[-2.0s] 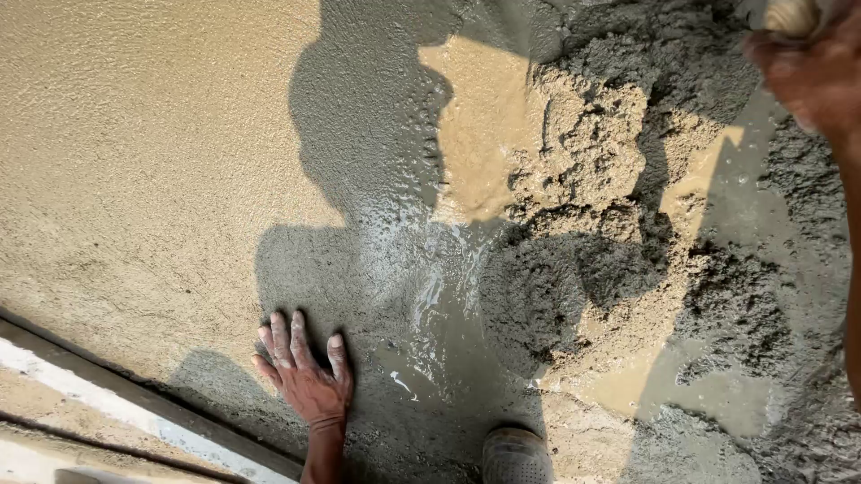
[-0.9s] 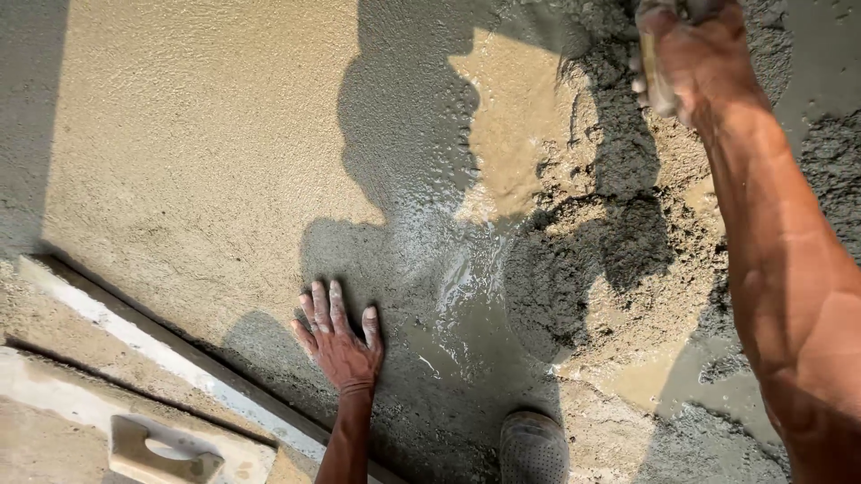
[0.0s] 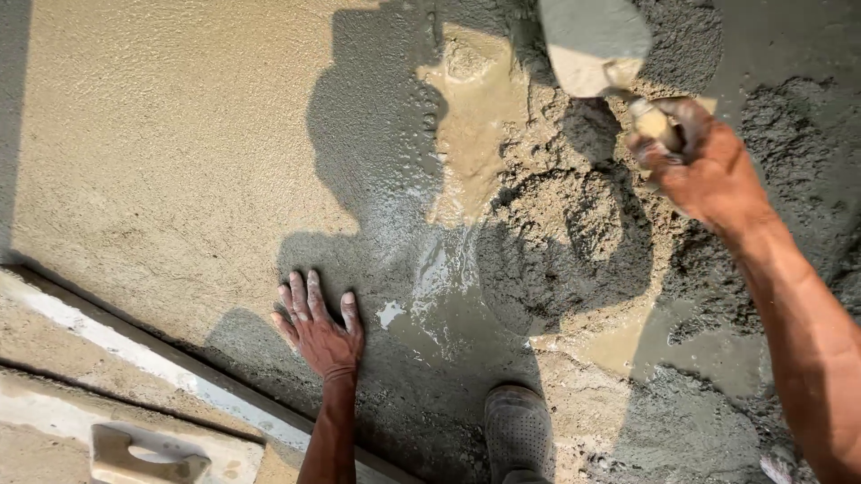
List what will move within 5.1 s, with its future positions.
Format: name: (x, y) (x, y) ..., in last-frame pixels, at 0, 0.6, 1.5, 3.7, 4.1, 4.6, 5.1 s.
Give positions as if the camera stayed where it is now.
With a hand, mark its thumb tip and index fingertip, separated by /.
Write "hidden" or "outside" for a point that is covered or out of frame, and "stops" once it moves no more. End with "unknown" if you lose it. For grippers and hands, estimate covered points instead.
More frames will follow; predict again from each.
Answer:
pointed trowel with wooden handle: (608, 65) (578, 271) hidden outside (629, 184) outside (776, 0)
right hand: (662, 157)/(646, 128) (584, 313)/(577, 299) outside (660, 44)/(644, 2) (643, 218)/(635, 186) (808, 14)/outside (860, 28)/outside

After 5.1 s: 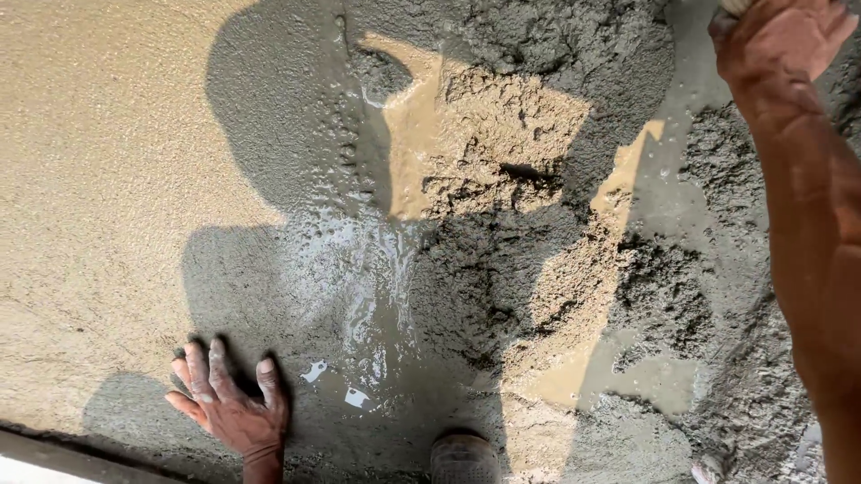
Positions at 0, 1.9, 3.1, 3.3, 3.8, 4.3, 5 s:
pointed trowel with wooden handle: (730, 8) hidden (452, 373) (498, 388) (569, 386) (560, 379) (611, 166)
left hand: (265, 357)/(215, 340) (275, 357)/(227, 337) (270, 363)/(221, 336) (269, 365)/(220, 336) (273, 368)/(225, 335) (274, 365)/(227, 334) (278, 367)/(234, 333)
right hand: (810, 49)/(814, 62) (727, 101)/(729, 96) (469, 424)/(465, 422) (523, 444)/(516, 436) (600, 451)/(605, 447) (599, 460)/(610, 437) (661, 230)/(681, 219)

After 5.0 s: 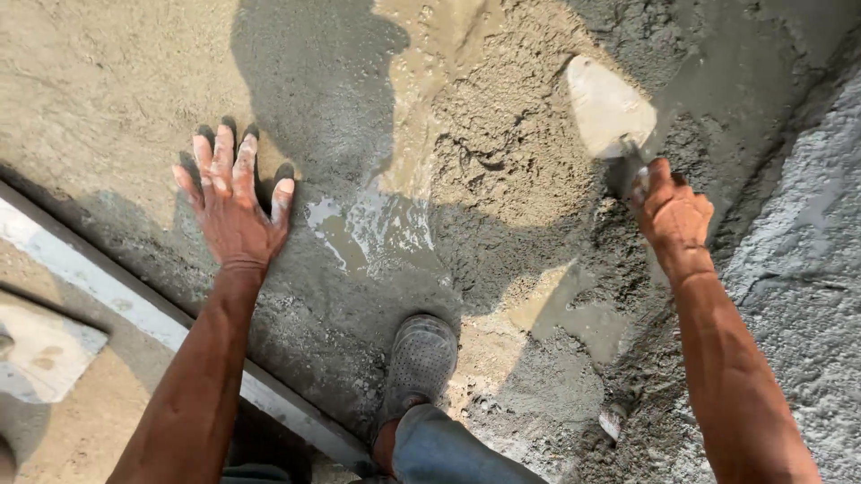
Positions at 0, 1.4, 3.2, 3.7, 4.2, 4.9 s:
pointed trowel with wooden handle: (616, 121) (472, 46) hidden hidden (665, 97) (472, 251)
left hand: (292, 177)/(249, 139) (297, 182)/(270, 129) (301, 218)/(275, 170) (298, 218)/(274, 171) (304, 207)/(278, 158) (310, 196)/(285, 144)
right hand: (639, 183)/(655, 179) (503, 125)/(499, 117) unknown

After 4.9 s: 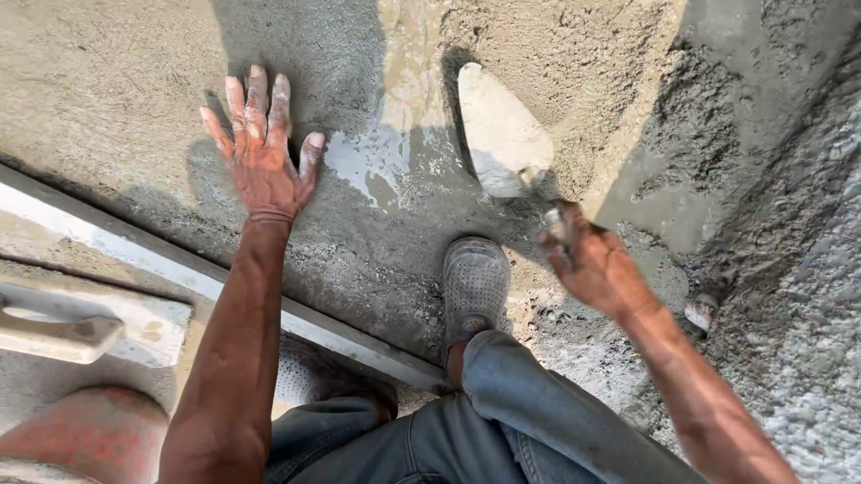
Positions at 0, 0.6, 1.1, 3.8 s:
pointed trowel with wooden handle: (511, 148) (617, 184) (630, 131) (475, 275)
long aluminium straightedge: (175, 262) (175, 262) (175, 262) (194, 257)
left hand: (321, 129)/(280, 76) (321, 134)/(284, 83) (329, 135)/(288, 81) (132, 204)/(133, 204)
right hand: (546, 230)/(522, 193) (602, 262)/(622, 251) (678, 194)/(672, 197) (499, 392)/(496, 349)

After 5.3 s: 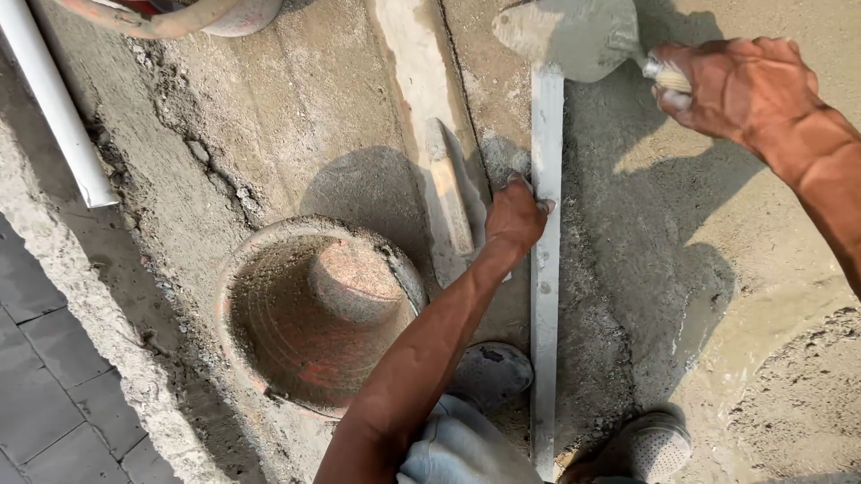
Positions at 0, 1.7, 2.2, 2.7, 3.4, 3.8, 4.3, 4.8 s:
pointed trowel with wooden handle: (592, 38) (620, 244) outside outside outside outside outside outside
long aluminium straightedge: (546, 215) (525, 231) (553, 235) (543, 280) (553, 298) (554, 303) (543, 303) (684, 330)
left hand: (547, 206)/(524, 194) (533, 93)/(518, 86) (576, 160)/(591, 143) (537, 359)/(552, 357) (537, 367)/(552, 361) (533, 375)/(555, 360) (553, 371)/(573, 369) (694, 364)/(717, 306)
right hand: (660, 100)/(666, 61) (682, 287)/(665, 248) outside outside outside outside outside unknown

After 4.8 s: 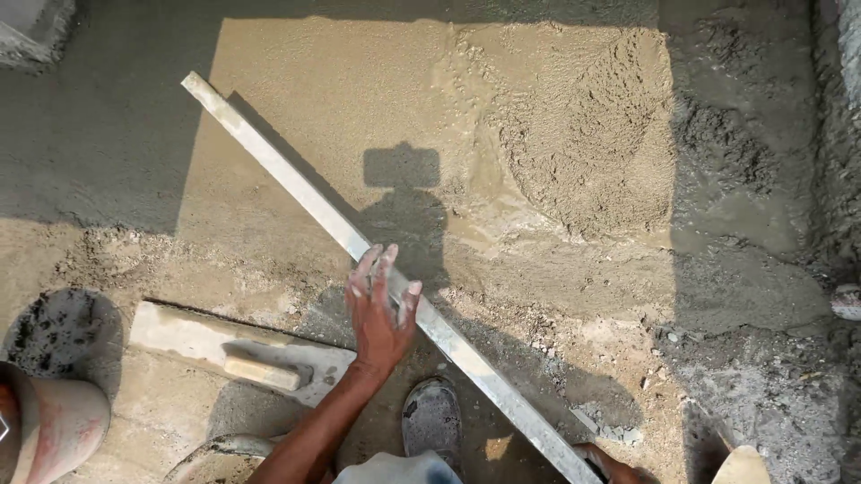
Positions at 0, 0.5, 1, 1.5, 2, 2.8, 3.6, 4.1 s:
long aluminium straightedge: (393, 282) (428, 187) (433, 164) (427, 127) (429, 100) (442, 149) (457, 124) (461, 133)
left hand: (419, 287)/(395, 252) (449, 185)/(409, 174) (445, 165)/(420, 151) (433, 143)/(412, 128) (434, 114)/(420, 96) (455, 139)/(439, 103) (455, 161)/(438, 143) (456, 161)/(447, 135)

